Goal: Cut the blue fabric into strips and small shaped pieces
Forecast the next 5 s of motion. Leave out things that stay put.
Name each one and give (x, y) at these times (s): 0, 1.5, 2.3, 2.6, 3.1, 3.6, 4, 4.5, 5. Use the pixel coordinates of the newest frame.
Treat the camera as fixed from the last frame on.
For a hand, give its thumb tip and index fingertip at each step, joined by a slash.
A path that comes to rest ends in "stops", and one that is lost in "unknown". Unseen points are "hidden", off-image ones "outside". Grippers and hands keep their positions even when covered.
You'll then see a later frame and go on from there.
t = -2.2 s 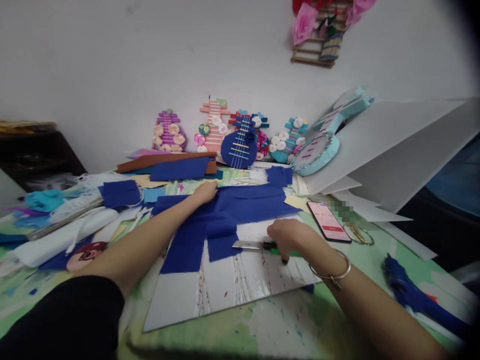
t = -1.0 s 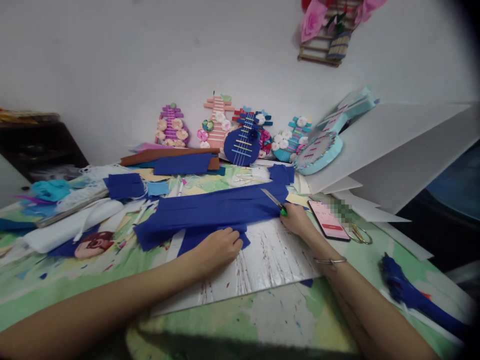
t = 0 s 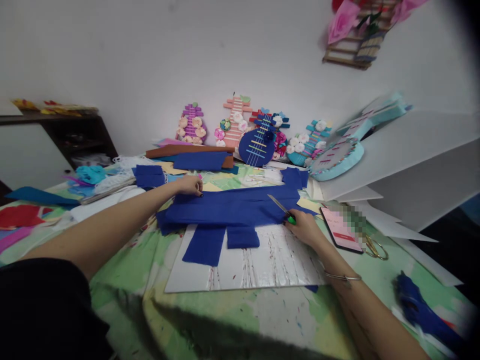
large blue fabric sheet: (225, 213) (249, 214) (248, 215) (244, 212) (240, 207) (237, 207) (235, 206) stops
green utility knife: (289, 217) (331, 222) (349, 212) (358, 213) (339, 217) (274, 235) (270, 235) (266, 232) (278, 236)
left hand: (202, 196)/(199, 193) (218, 189)/(213, 188) (259, 191)/(262, 195) unknown
right hand: (287, 222)/(287, 220) (313, 228)/(311, 219) (327, 207)/(328, 200) (336, 205)/(337, 199) (319, 207)/(322, 207) (273, 245)/(269, 237) (272, 240)/(270, 239) (269, 237)/(266, 234) (281, 246)/(277, 246)

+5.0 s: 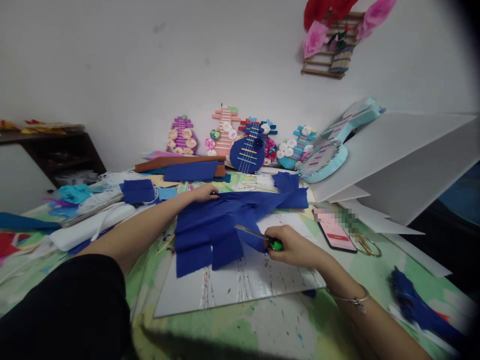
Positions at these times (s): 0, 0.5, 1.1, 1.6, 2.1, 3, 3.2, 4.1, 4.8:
large blue fabric sheet: (225, 218) (222, 225) (232, 221) (230, 224) (222, 223) (223, 233) (222, 227) (230, 221) (224, 217)
green utility knife: (271, 243) (281, 241) (299, 229) (305, 239) (292, 227) (276, 226) stops
left hand: (219, 198)/(215, 200) (225, 200)/(220, 200) (250, 195)/(259, 194) (247, 202)/(253, 199) (252, 274)/(252, 275) (242, 219)/(247, 218) (238, 207)/(240, 206) (231, 211)/(235, 211) (238, 221)/(252, 225)
right hand: (275, 253)/(271, 253) (273, 251)/(273, 252) (285, 224)/(282, 207) (288, 227)/(284, 214) (289, 233)/(279, 215) (277, 229)/(265, 219) (277, 229)/(264, 220) (283, 227)/(268, 219) (282, 227)/(268, 221)

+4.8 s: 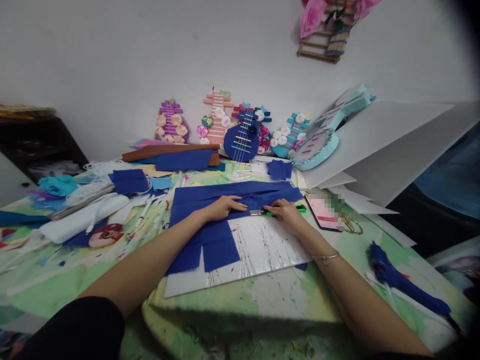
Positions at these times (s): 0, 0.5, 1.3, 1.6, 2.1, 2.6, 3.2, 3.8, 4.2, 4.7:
left hand: (235, 208)/(249, 211) (235, 208)/(249, 211) (236, 208)/(248, 210) (236, 207)/(248, 210) (231, 208)/(247, 208) (234, 209)/(247, 210) (236, 209)/(247, 210) (236, 210)/(248, 210) (240, 219)/(248, 211) (240, 218)/(249, 213)

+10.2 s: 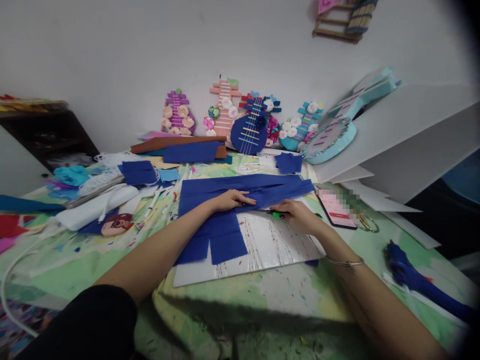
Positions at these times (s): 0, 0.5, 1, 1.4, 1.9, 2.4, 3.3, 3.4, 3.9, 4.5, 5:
left hand: (244, 206)/(256, 205) (244, 205)/(256, 203) (242, 204)/(256, 201) (240, 202)/(254, 196) (245, 210)/(254, 205) (246, 210)/(254, 207) (244, 207)/(255, 206) (243, 207)/(255, 206) (241, 207)/(254, 207) (240, 206)/(255, 206) (243, 202)/(254, 194)

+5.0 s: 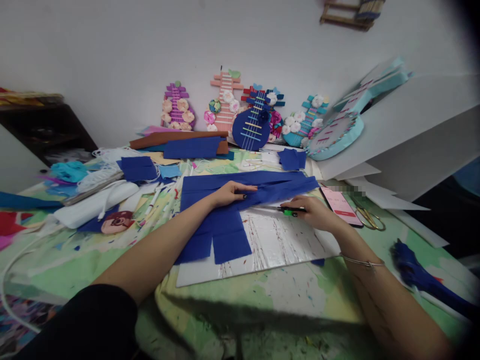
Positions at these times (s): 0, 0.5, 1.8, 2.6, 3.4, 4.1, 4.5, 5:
green utility knife: (288, 211) (294, 207) (285, 211) (275, 215) (280, 216) (277, 215) (277, 216) (280, 212)
right hand: (296, 212)/(279, 207) (303, 208)/(286, 201) (293, 212)/(276, 205) (285, 215)/(267, 207) (291, 217)/(270, 210) (286, 216)/(268, 209) (287, 216)/(268, 210) (290, 214)/(272, 206)

